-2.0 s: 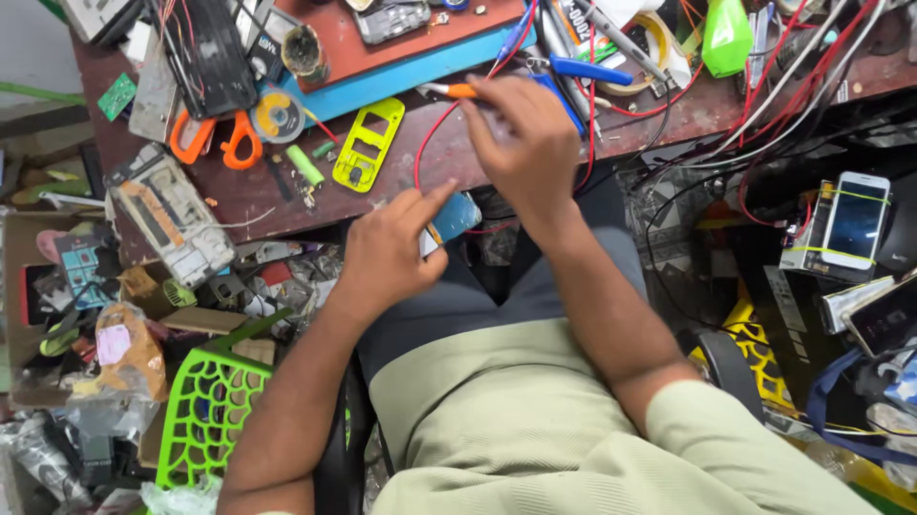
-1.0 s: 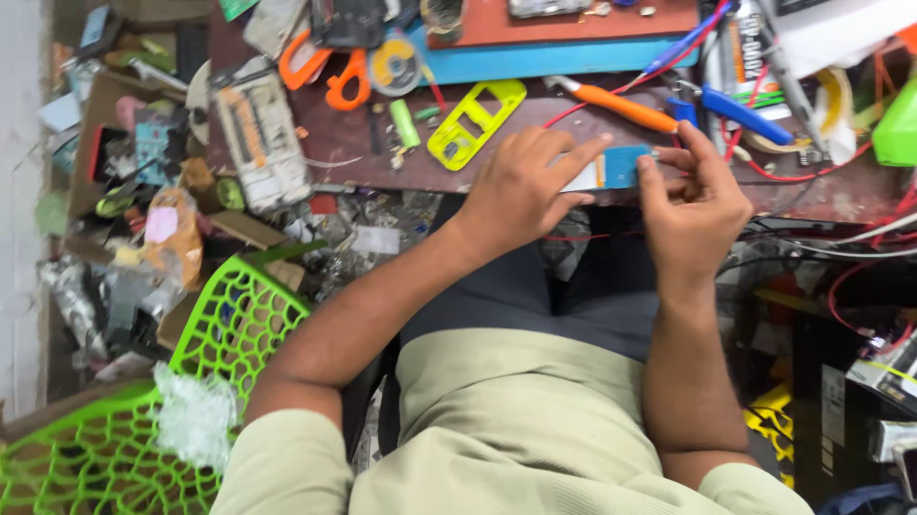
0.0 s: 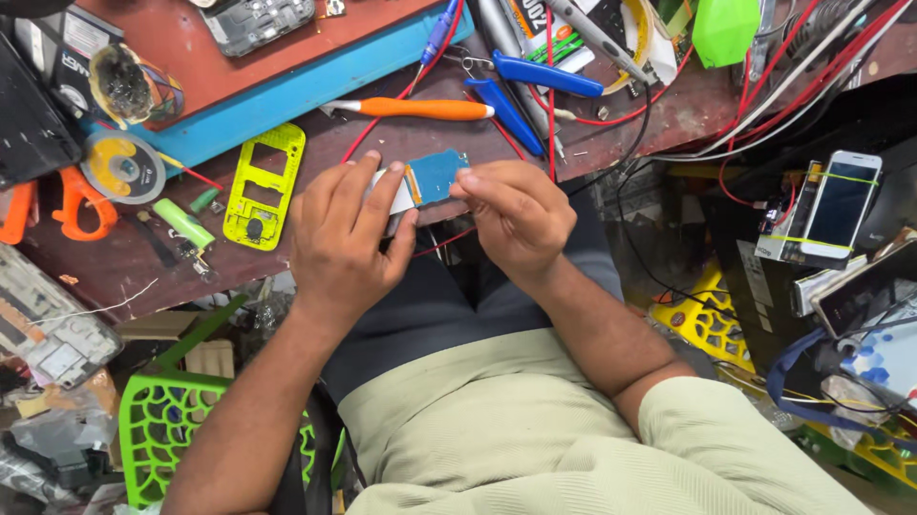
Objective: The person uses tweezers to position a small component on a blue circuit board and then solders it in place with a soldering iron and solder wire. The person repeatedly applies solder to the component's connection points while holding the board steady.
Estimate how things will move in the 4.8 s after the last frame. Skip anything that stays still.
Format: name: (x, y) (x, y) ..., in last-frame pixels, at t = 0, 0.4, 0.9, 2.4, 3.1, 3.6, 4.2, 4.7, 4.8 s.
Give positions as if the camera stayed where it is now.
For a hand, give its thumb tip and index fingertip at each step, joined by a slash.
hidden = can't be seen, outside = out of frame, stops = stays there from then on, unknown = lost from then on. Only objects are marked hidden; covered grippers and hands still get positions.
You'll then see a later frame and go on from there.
blue circuit board with white display: (418, 182) (435, 172) (438, 164) (426, 168) stops
left hand: (413, 212)/(399, 163) (426, 203)/(408, 158) (435, 192)/(416, 148) (384, 220)/(378, 211) (386, 242)/(361, 254) (406, 194)/(379, 203) (547, 64)/(538, 102) outside outside
right hand: (468, 181)/(474, 179) (493, 162)/(541, 160) (480, 167)/(514, 162) (449, 222)/(442, 154) (465, 233)/(490, 157) (529, 176)/(544, 100) (622, 100)/outside outside outside

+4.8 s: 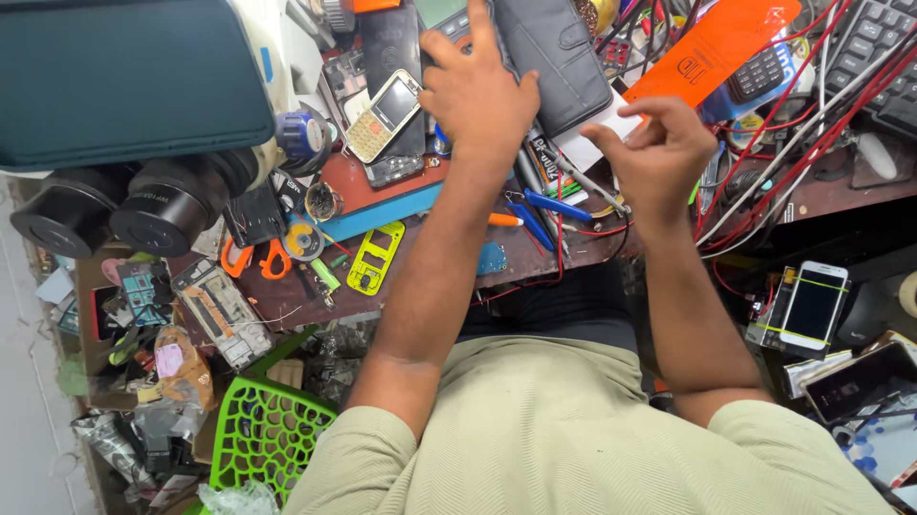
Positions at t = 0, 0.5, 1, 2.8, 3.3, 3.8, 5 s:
blue circuit board with white display: (490, 259) (490, 259) (490, 259) (490, 259) (490, 259) (490, 259) (472, 268)
multimeter: (454, 24) (452, 45) (443, 77) hidden hidden hidden hidden
black wallet phone case: (557, 60) (533, 61) (674, 75) (448, 91) stops
left hand: (531, 76)/outside (485, 52)/outside (440, 45)/(410, 3) unknown
right hand: (585, 130)/(624, 102) (539, 105)/(593, 26) (689, 93)/(723, 50) unknown

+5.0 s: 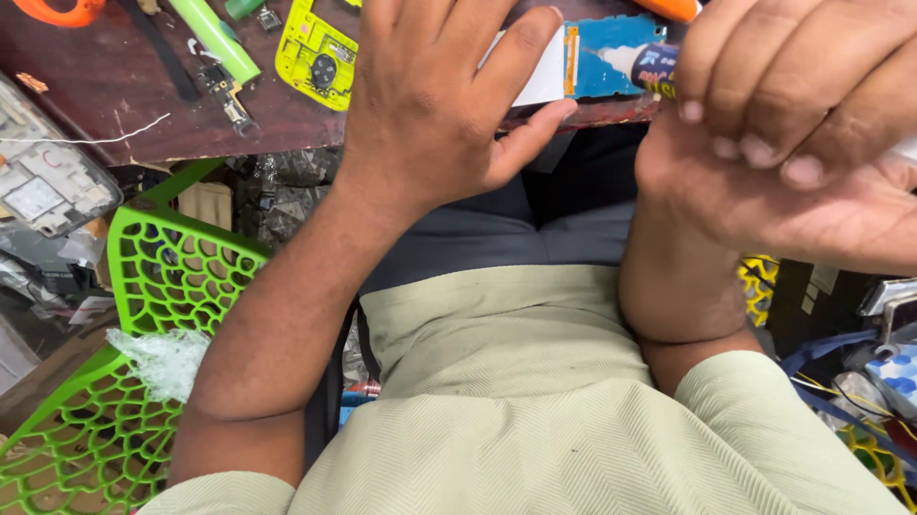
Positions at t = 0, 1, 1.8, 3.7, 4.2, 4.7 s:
blue circuit board with white display: (573, 60) (572, 60) (570, 72) (552, 54) (546, 52) (555, 62)
left hand: (541, 114)/(532, 24) (534, 112)/(535, 21) (538, 113)/(527, 47) (535, 110)/(533, 12) (535, 107)/(530, 13) (533, 114)/(527, 29)
right hand: (916, 168)/(801, 161) (886, 120)/(798, 123) (913, 155)/(807, 139) unknown

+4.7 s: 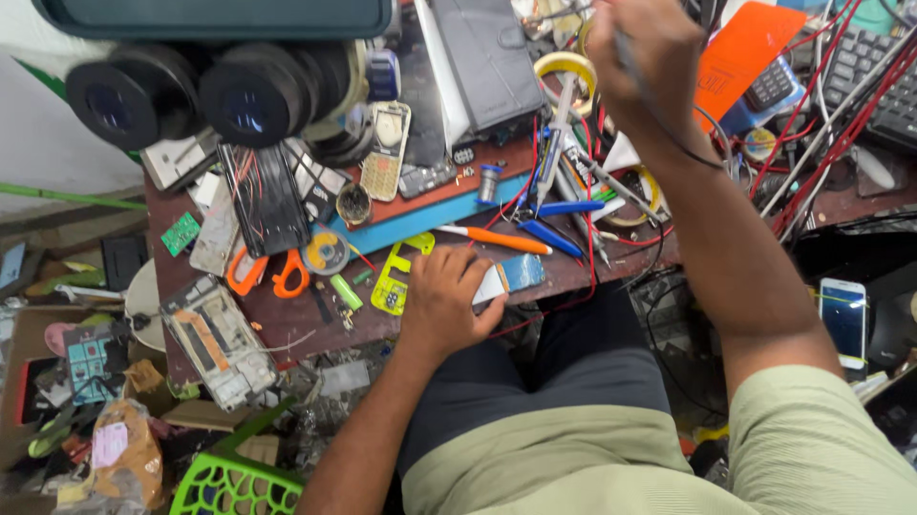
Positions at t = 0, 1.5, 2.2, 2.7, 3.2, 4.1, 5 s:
soldering iron: hidden (612, 64) (744, 143) hidden hidden (617, 279) (626, 279)

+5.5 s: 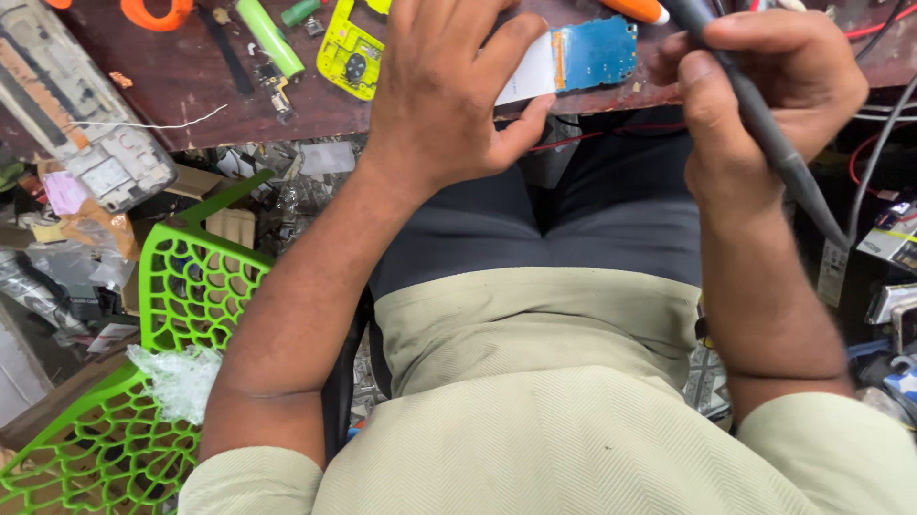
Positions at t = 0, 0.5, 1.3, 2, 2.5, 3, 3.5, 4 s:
blue circuit board with white display: (562, 60) (563, 56) (557, 58) (545, 56) (543, 57) (543, 67) (548, 70) (551, 70)
soldering iron: (752, 112) (659, 115) (644, 122) (650, 133) (651, 132) (651, 145) (656, 147) (657, 149)
left hand: (530, 101)/(526, 34) (536, 103)/(537, 26) (540, 57)/(516, 22) (524, 39)/(502, 29) (520, 45)/(494, 30) (523, 45)/(493, 76) (532, 36)/(513, 69) (532, 40)/(511, 79)
right hand: (694, 62)/(718, 38) (636, 79)/(642, 54) (613, 93)/(621, 70) (615, 103)/(640, 72) (616, 108)/(639, 90) (609, 115)/(636, 104) (613, 112)/(635, 98) (614, 110)/(636, 99)

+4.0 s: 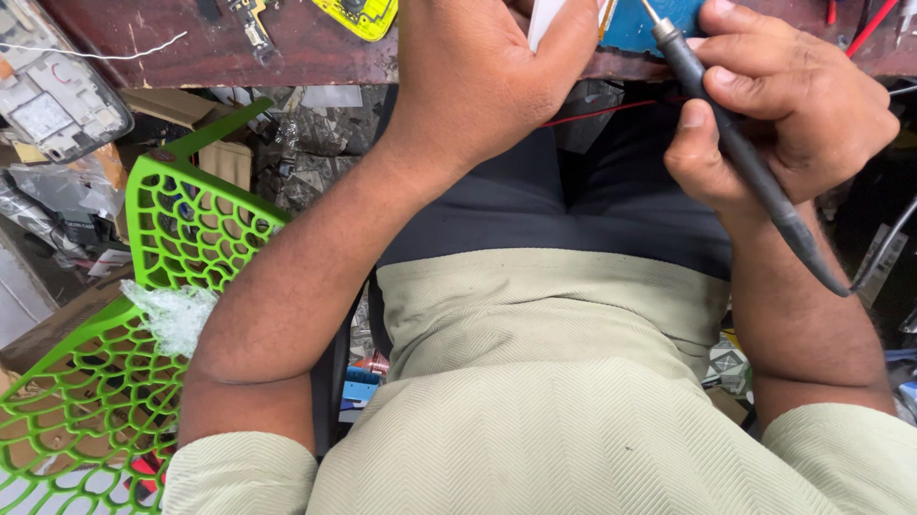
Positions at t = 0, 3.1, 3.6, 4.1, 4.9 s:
blue circuit board with white display: (613, 23) (656, 55) (642, 48) (626, 39) (614, 7)
soldering iron: (736, 143) (721, 166) (759, 158) (761, 153) (755, 140)
right hand: (687, 84)/(721, 72) (674, 130)/(705, 106) (708, 133)/(754, 95) (707, 110)/(745, 56) (712, 99)/(731, 61)

